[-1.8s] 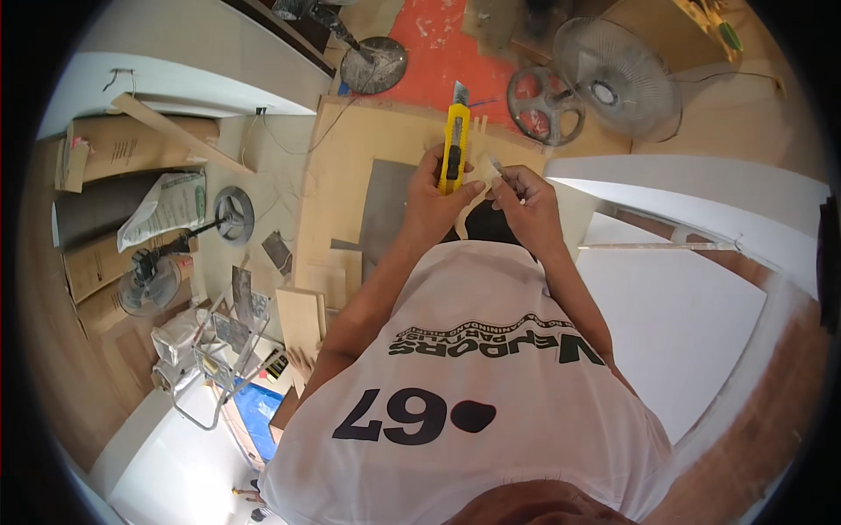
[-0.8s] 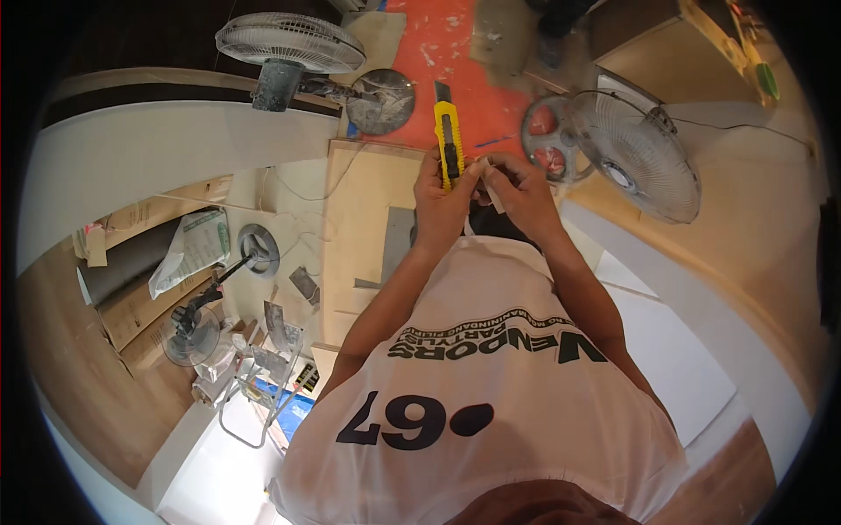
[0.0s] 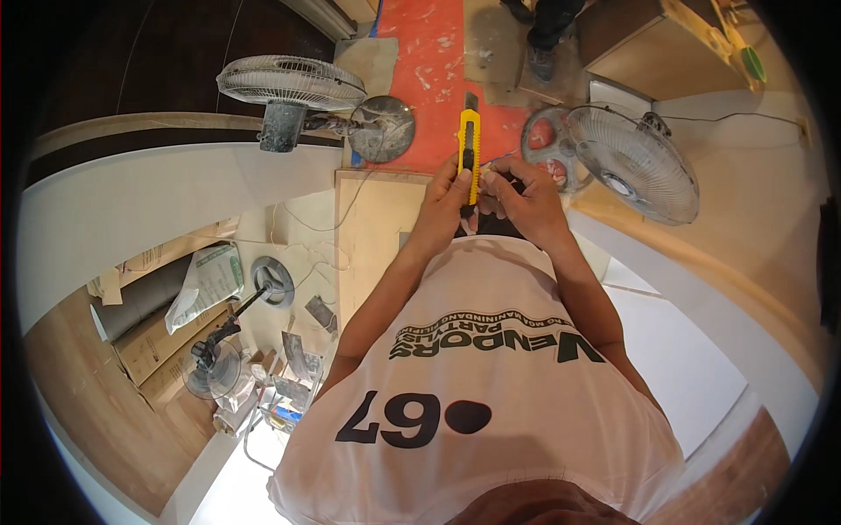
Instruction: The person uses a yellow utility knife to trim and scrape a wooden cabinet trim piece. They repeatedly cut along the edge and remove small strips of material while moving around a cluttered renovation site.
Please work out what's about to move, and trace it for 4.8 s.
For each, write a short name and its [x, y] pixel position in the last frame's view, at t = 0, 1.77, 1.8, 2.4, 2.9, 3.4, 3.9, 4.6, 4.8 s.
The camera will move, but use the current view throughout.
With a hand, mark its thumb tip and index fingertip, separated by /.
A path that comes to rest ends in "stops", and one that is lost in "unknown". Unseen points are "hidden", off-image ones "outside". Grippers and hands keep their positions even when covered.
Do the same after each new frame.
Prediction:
yellow utility knife: [469, 152] [529, 195] [531, 197] [518, 199] [524, 196] [517, 179] [515, 164] [530, 161] [536, 151]
roll of masking tape: [490, 190] [536, 239] [537, 240] [534, 224] [529, 217] [518, 206] [516, 204] [536, 201] [540, 191]
left hand: [467, 170]/[482, 162] [507, 235]/[520, 205] [508, 235]/[521, 204] [508, 217]/[511, 204] [504, 201]/[513, 195] [506, 207]/[500, 184] [493, 179]/[501, 186] [507, 165]/[507, 169] [524, 172]/[513, 160]
right hand: [489, 179]/[486, 178] [537, 205]/[532, 222] [538, 206]/[533, 222] [529, 214]/[526, 219] [523, 205]/[515, 203] [516, 192]/[509, 199] [516, 188]/[505, 179] [527, 176]/[516, 177] [530, 161]/[521, 165]

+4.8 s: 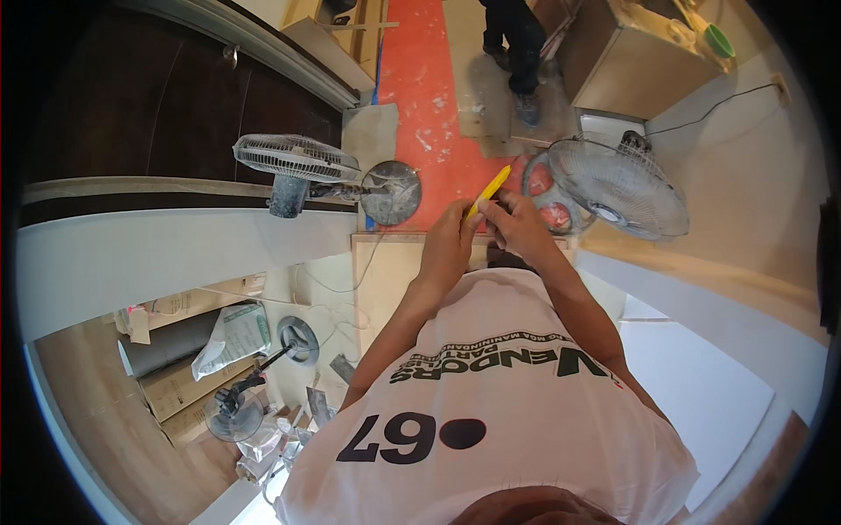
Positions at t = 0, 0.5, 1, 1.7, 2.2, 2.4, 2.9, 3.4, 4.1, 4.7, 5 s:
yellow utility knife: [488, 193] [473, 169] [414, 106] [394, 20] outside outside outside outside outside outside outside
roll of masking tape: [497, 230] [490, 192] [425, 117] [405, 26] outside outside outside outside outside stops
left hand: [477, 215]/[470, 206] [452, 177]/[468, 193] [400, 111]/[419, 122] [398, 32]/[389, 26] outside outside outside outside outside outside outside
right hand: [480, 203]/[477, 209] [474, 180]/[467, 181] [414, 105]/[414, 116] [390, 22]/[396, 30] outside outside outside outside outside outside outside

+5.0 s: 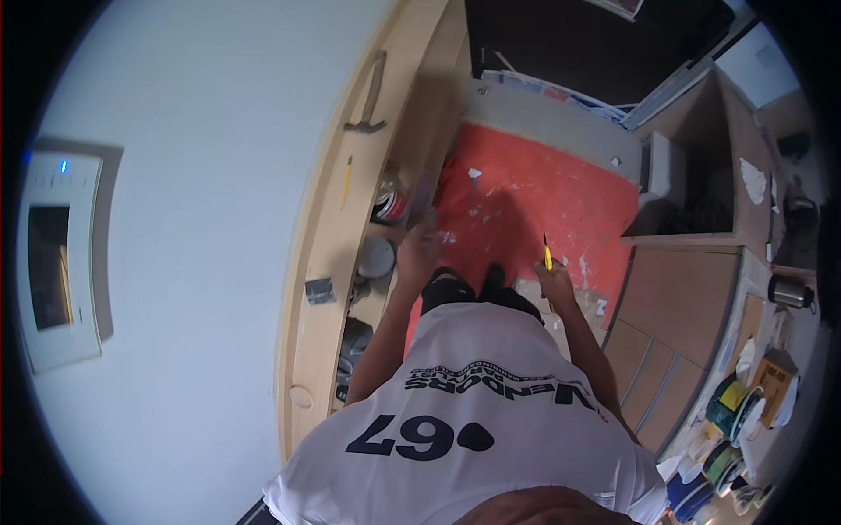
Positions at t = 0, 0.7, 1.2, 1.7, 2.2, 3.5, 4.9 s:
yellow utility knife: [548, 260] [582, 152] [581, 91] [627, 57] [614, 54] outside outside
left hand: [440, 238]/[433, 230] [451, 55]/[445, 45] [454, 6]/[439, 1] outside outside [432, 34]/[423, 27] [399, 33]/[394, 32]
right hand: [536, 262]/[537, 270] [571, 149]/[570, 159] [573, 86]/[576, 90] [621, 54]/[624, 59] [610, 53]/[611, 56] outside outside

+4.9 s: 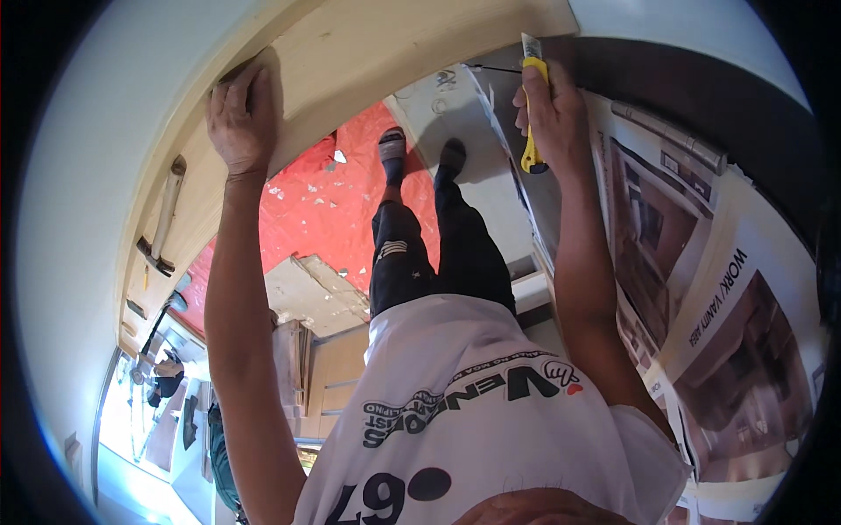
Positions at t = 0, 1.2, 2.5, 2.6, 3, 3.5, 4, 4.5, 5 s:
yellow utility knife: [534, 105] [522, 109] [530, 133] [528, 133] [522, 123] [509, 120] [511, 116] [506, 111] [501, 116]
left hand: [265, 73]/[258, 64] [262, 70]/[254, 68] [506, 37]/[520, 25] [511, 37]/[521, 27] [511, 32]/[511, 25] [506, 35]/[514, 22] [506, 38]/[505, 27] [490, 35]/[489, 25] [482, 35]/[483, 26]
right hand: [528, 70]/[523, 81] [517, 64]/[513, 91] [535, 76]/[526, 86] [531, 74]/[524, 85] [521, 63]/[513, 76] [505, 62]/[499, 73] [505, 62]/[498, 78] [498, 52]/[492, 68] [499, 61]/[491, 76]

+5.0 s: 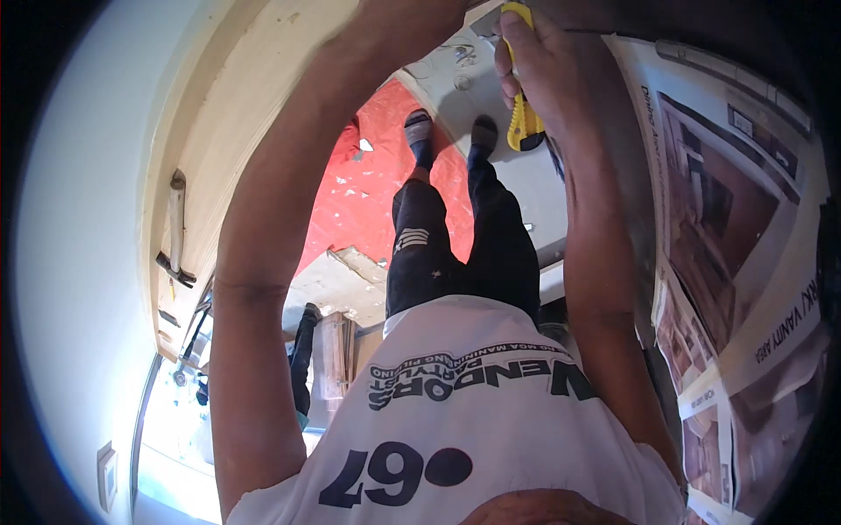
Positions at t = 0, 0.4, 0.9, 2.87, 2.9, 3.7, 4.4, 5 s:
yellow utility knife: [519, 76] [523, 76] [502, 77] [584, 80] [579, 78] [572, 76] [539, 42] [538, 37]
left hand: outside outside [421, 6]/outside [491, 52]/outside [496, 51]/outside [497, 42]/outside [509, 73]/[512, 75] [527, 21]/[534, 34]
right hand: [505, 12]/[499, 30] [501, 15]/[497, 32] [484, 14]/[477, 31] [571, 90]/[587, 57] [568, 88]/[583, 54] [563, 87]/[574, 57] [540, 58]/[550, 18] [543, 44]/[547, 8]

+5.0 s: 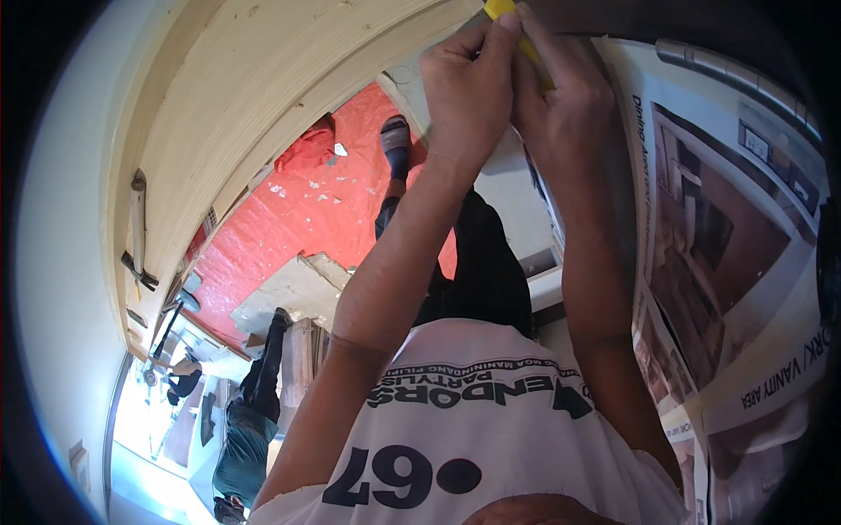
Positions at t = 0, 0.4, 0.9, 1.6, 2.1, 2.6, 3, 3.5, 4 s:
yellow utility knife: [520, 37] [526, 41] [532, 37] [541, 40] [543, 31] [553, 63] [546, 52] [542, 31] [540, 33]
left hand: [511, 20]/[517, 36] [520, 28]/[523, 61] [521, 8]/[534, 45] [528, 7]/[544, 40] outside/[536, 26] outside outside outside [527, 6]/[535, 15]
right hand: [526, 45]/[534, 6] [534, 51]/[540, 13] [537, 38]/[545, 4] [547, 41]/[553, 7] [537, 24]/outside [558, 76]/[569, 36] [547, 68]/[559, 27] [541, 48]/[554, 10] [548, 44]/[555, 8]

